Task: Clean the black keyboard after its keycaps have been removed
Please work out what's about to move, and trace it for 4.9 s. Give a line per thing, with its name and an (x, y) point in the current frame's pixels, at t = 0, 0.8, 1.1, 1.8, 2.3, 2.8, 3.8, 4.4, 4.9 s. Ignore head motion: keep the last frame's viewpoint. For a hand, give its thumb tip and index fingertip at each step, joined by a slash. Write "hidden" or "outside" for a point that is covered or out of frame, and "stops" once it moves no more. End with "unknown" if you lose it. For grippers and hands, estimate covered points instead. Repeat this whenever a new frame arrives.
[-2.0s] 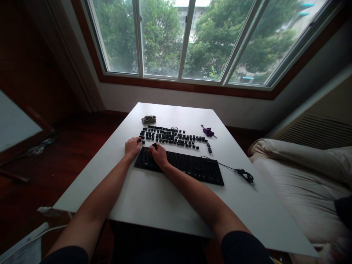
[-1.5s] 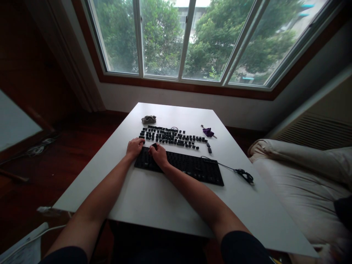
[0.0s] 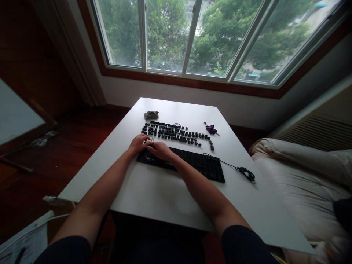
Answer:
wire keycap puller: (151, 144) (150, 146) (149, 146) (158, 137) (163, 131) (163, 133) (167, 133) (170, 133) (170, 133)
small black keycap: hidden hidden hidden (152, 145) (156, 137) (157, 138) (156, 138) (152, 134) (153, 136)
left hand: (149, 142)/(150, 141) (150, 142)/(150, 143) (150, 142)/(150, 143) (150, 141)/(150, 142) (153, 134)/(157, 137) (156, 139)/(156, 137) (159, 141)/(159, 137) (152, 136)/(153, 134) (153, 136)/(153, 135)
right hand: (147, 148)/(148, 148) (147, 157)/(147, 154) (146, 157)/(147, 154) (154, 140)/(155, 143) (160, 132)/(162, 135) (160, 133)/(160, 136) (165, 132)/(165, 137) (167, 133)/(167, 137) (167, 133)/(167, 137)

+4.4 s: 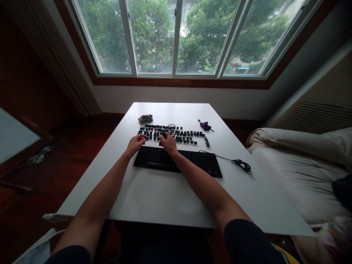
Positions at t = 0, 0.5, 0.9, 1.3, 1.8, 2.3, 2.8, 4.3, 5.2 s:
wire keycap puller: (163, 135) (164, 135) (164, 136) (165, 134) (155, 135) (155, 134) (161, 151) (156, 159) (162, 153)
left hand: (146, 140)/(147, 138) (148, 140)/(148, 139) (147, 140)/(148, 139) (147, 137)/(148, 137) (149, 129)/(151, 128) (152, 136)/(153, 139) (159, 154)/(159, 156) (156, 167)/(156, 164) (157, 162)/(157, 160)
right hand: (160, 135)/(161, 139) (161, 136)/(161, 140) (161, 136)/(161, 140) (163, 137)/(163, 138) (155, 139)/(159, 141) (153, 136)/(154, 136) (160, 149)/(162, 151) (155, 166)/(156, 163) (159, 155)/(161, 155)

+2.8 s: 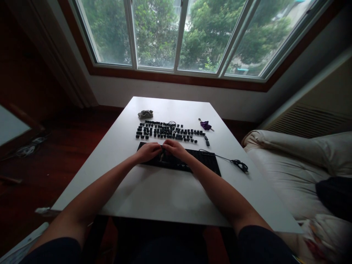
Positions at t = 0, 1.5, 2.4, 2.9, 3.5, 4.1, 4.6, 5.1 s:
wire keycap puller: (163, 148) (158, 156) (164, 150) (177, 146) (180, 145) (179, 143) (178, 141) (177, 140)
long black spacebar keycap: hidden (154, 162) (157, 158) (161, 148) (160, 141) stops
left hand: (161, 151)/(161, 153) (157, 165)/(157, 162) (159, 160)/(158, 157) (156, 149)/(156, 147) (157, 141)/(157, 139) (157, 140)/(157, 137) (158, 140)/(158, 138) (166, 147)/(167, 146)
right hand: (162, 146)/(164, 149) (156, 163)/(158, 161) (162, 152)/(163, 152) (173, 145)/(174, 146) (175, 143)/(176, 144) (178, 142)/(175, 144) (178, 143)/(175, 139) (175, 143)/(172, 139)

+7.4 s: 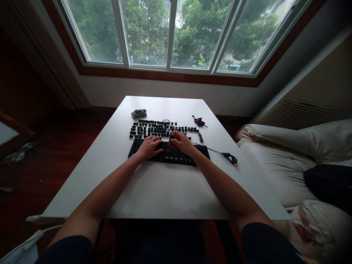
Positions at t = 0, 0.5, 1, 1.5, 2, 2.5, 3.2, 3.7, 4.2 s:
wire keycap puller: (171, 138) (171, 146) (167, 151) (169, 151) (175, 146) (177, 145) (175, 145) (179, 142) (181, 143)
small black keycap: hidden hidden hidden hidden (169, 148) (169, 147) (169, 145) (164, 140) (167, 138)
left hand: (163, 151)/(163, 143) (163, 149)/(162, 142) (163, 149)/(163, 142) (163, 150)/(162, 142) (165, 148)/(168, 146) (166, 150)/(167, 146) (168, 150)/(168, 144) (164, 143)/(165, 141) (168, 139)/(168, 138)
right hand: (171, 141)/(172, 139) (170, 149)/(170, 145) (168, 158)/(167, 156) (171, 148)/(171, 149) (174, 145)/(174, 144) (174, 146)/(173, 145) (177, 142)/(176, 142) (179, 140)/(179, 141) (180, 141)/(179, 142)

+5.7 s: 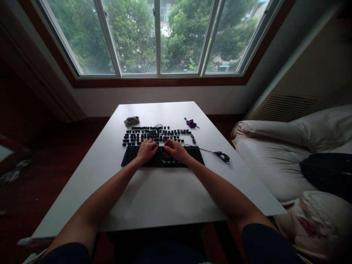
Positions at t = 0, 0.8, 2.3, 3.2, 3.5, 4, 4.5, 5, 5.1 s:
wire keycap puller: (166, 147) (165, 149) (162, 152) (165, 141) (166, 139) (165, 140) (165, 141) (168, 142) (168, 142)
left hand: (158, 147)/(158, 148) (158, 155)/(160, 152) (158, 155)/(160, 153) (157, 156)/(159, 153) (157, 147)/(161, 149) (158, 150)/(160, 148) (157, 148)/(160, 147) (158, 152)/(161, 147) (158, 152)/(161, 147)
right hand: (164, 147)/(166, 147) (164, 151)/(166, 151) (163, 156)/(165, 156) (163, 142)/(166, 143) (165, 141)/(168, 141) (164, 140)/(167, 142) (165, 139)/(169, 143) (167, 139)/(171, 141) (167, 139)/(171, 141)

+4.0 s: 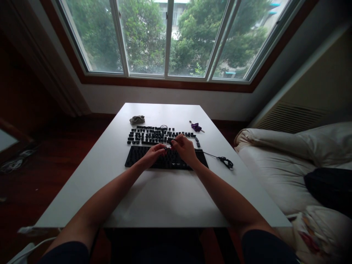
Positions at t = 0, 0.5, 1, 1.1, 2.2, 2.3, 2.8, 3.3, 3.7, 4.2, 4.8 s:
wire keycap puller: (173, 142) (173, 142) (175, 143) (175, 143) (187, 137) (188, 137) (188, 137) (189, 137) (188, 137) (184, 138) (178, 151)
left hand: (165, 150)/(166, 149) (164, 148)/(166, 147) (165, 153)/(168, 148) (165, 153)/(168, 148) (169, 146)/(169, 146) (169, 146)/(170, 146) (168, 145)/(169, 144) (165, 143)/(166, 142) (164, 143)/(165, 143) (165, 142)/(165, 142) (168, 154)/(169, 152)
right hand: (173, 141)/(176, 143) (173, 141)/(176, 144) (175, 140)/(178, 142) (175, 140)/(178, 143) (184, 136)/(187, 138) (186, 135)/(188, 137) (187, 134)/(189, 136) (187, 134)/(189, 136) (186, 134)/(188, 137) (181, 137)/(184, 139) (175, 154)/(178, 154)

